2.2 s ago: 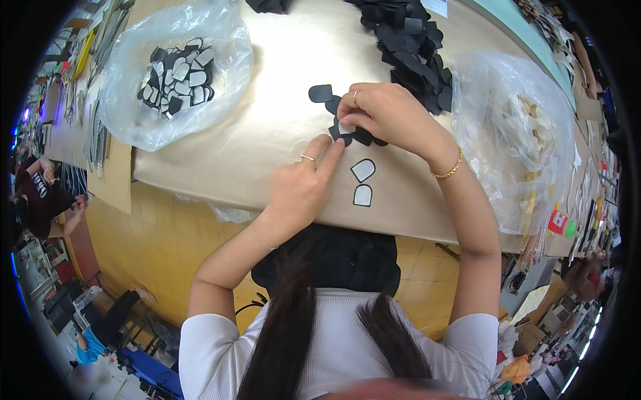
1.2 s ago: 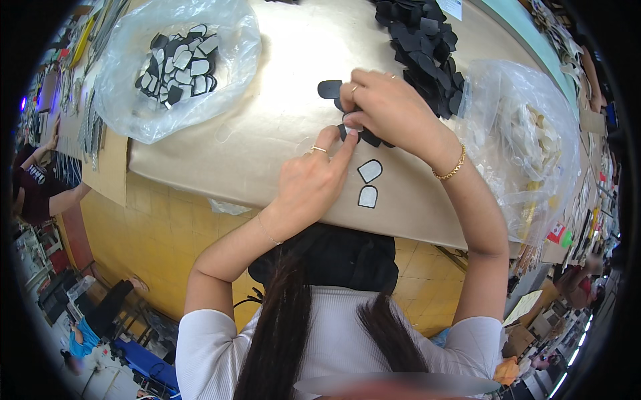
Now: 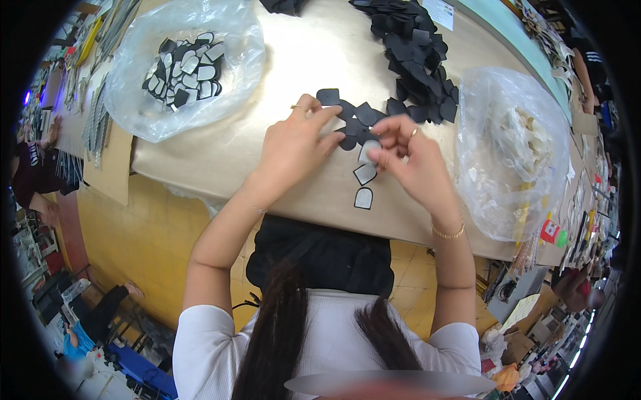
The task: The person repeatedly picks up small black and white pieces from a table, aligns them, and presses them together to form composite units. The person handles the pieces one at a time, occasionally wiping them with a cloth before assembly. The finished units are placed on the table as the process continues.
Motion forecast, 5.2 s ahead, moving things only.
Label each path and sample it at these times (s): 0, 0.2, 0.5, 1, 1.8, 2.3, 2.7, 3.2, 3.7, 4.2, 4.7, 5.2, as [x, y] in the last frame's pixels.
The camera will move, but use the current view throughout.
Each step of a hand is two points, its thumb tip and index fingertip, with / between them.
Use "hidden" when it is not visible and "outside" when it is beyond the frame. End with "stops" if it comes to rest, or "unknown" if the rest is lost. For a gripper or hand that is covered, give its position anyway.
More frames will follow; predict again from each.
black rounded piece with white patch: [369, 152] [364, 190] stops
bunch of white adhesive pieces: [332, 125] [300, 156] [311, 174] [331, 178] [317, 173] [332, 184] [329, 192] [345, 213] [350, 220] [348, 178] hidden hidden
white adhesive patch: hidden hidden hidden hidden [395, 175] [378, 183] [380, 189] [390, 214] [396, 227] [402, 239] [447, 220] [397, 150]
left hand: [336, 131]/[336, 109] [312, 122]/[323, 117] [313, 131]/[344, 136] [324, 133]/[342, 132] [319, 158]/[323, 156] [365, 184]/[363, 181] [366, 187]/[361, 189] [370, 198]/[370, 196] [382, 215]/[377, 217] [383, 145]/[379, 145] [443, 135]/[433, 125] [347, 144]/[342, 130]
right hand: [368, 153]/[373, 145] [364, 174]/[368, 157] [346, 190]/[345, 173] [330, 202]/[343, 180] [396, 170]/[395, 157] [388, 180]/[386, 170] [388, 191]/[394, 188] [394, 212]/[402, 208] [384, 226]/[392, 221] [408, 253]/[413, 254] [438, 221]/[450, 216] [401, 148]/[399, 144]

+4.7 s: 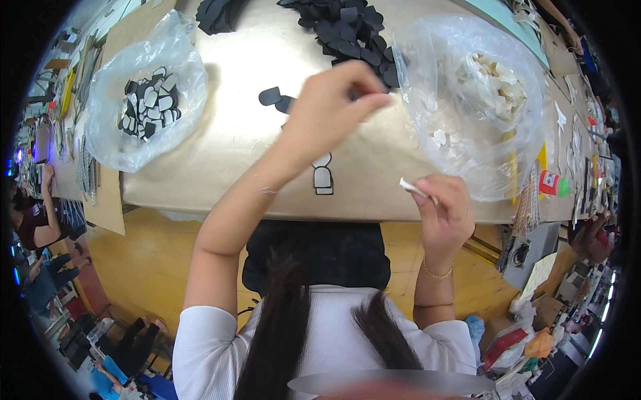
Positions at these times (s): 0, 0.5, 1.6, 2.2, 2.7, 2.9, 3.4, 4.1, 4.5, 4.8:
black rounded piece: [315, 126] [315, 126] [350, 162] stops
white adhesive patch: [412, 188] [347, 130] [365, 166] [352, 163] stops
white adhesive patch: hidden hidden hidden hidden hidden hidden hidden hidden [383, 164] [367, 141]
left hand: [384, 101]/[373, 95] [301, 136]/[294, 124] [334, 165]/[335, 159] [326, 195]/[334, 184] [332, 192]/[341, 178] [334, 191]/[345, 171] [330, 195]/[344, 175] [344, 179]/[346, 167] [339, 180]/[344, 174] [328, 134]/[328, 124]
right hand: [404, 192]/[411, 183] [352, 127]/[351, 124] [369, 158]/[371, 159] [354, 156]/[361, 157] [354, 157]/[361, 158] [353, 156]/[361, 158] [363, 164]/[370, 151] [360, 172]/[361, 161] [379, 166]/[379, 159] [372, 141]/[372, 137]

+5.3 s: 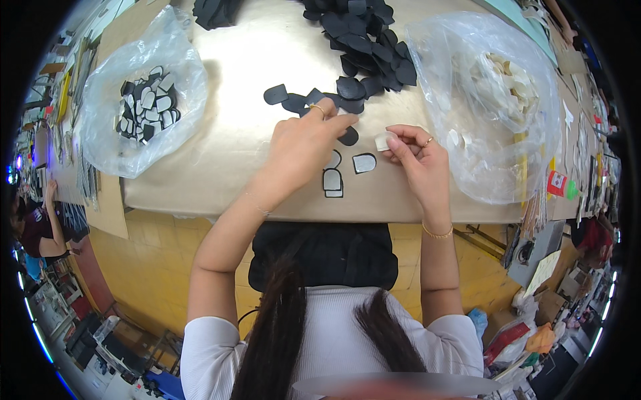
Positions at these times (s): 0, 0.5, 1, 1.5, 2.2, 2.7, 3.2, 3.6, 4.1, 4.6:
black rounded piece: [300, 130] [300, 130] [300, 130] [300, 130] [300, 130] [300, 130] [302, 129] [304, 123] [288, 136] [269, 159]
white adhesive patch: [384, 142] [368, 138] [357, 140] [356, 139] [359, 138] [356, 140] hidden hidden hidden [355, 141]
white adhesive patch: hidden hidden hidden hidden [379, 113] hidden hidden hidden hidden [344, 118]
left hand: [340, 137]/[336, 127] [337, 153]/[335, 143] [348, 173]/[351, 159] [350, 171]/[355, 155] [345, 167]/[352, 155] [341, 170]/[349, 155] [310, 138]/[292, 125] [303, 134]/[296, 117] [289, 138]/[287, 125] [280, 160]/[275, 144]
right hand: [389, 137]/[387, 133] [374, 130]/[377, 129] [360, 132]/[366, 130] [359, 131]/[366, 132] [384, 113]/[389, 112] [377, 147]/[378, 143] [330, 136]/[325, 118] [335, 128]/[330, 110] [320, 150]/[323, 143] [347, 105]/[350, 110]

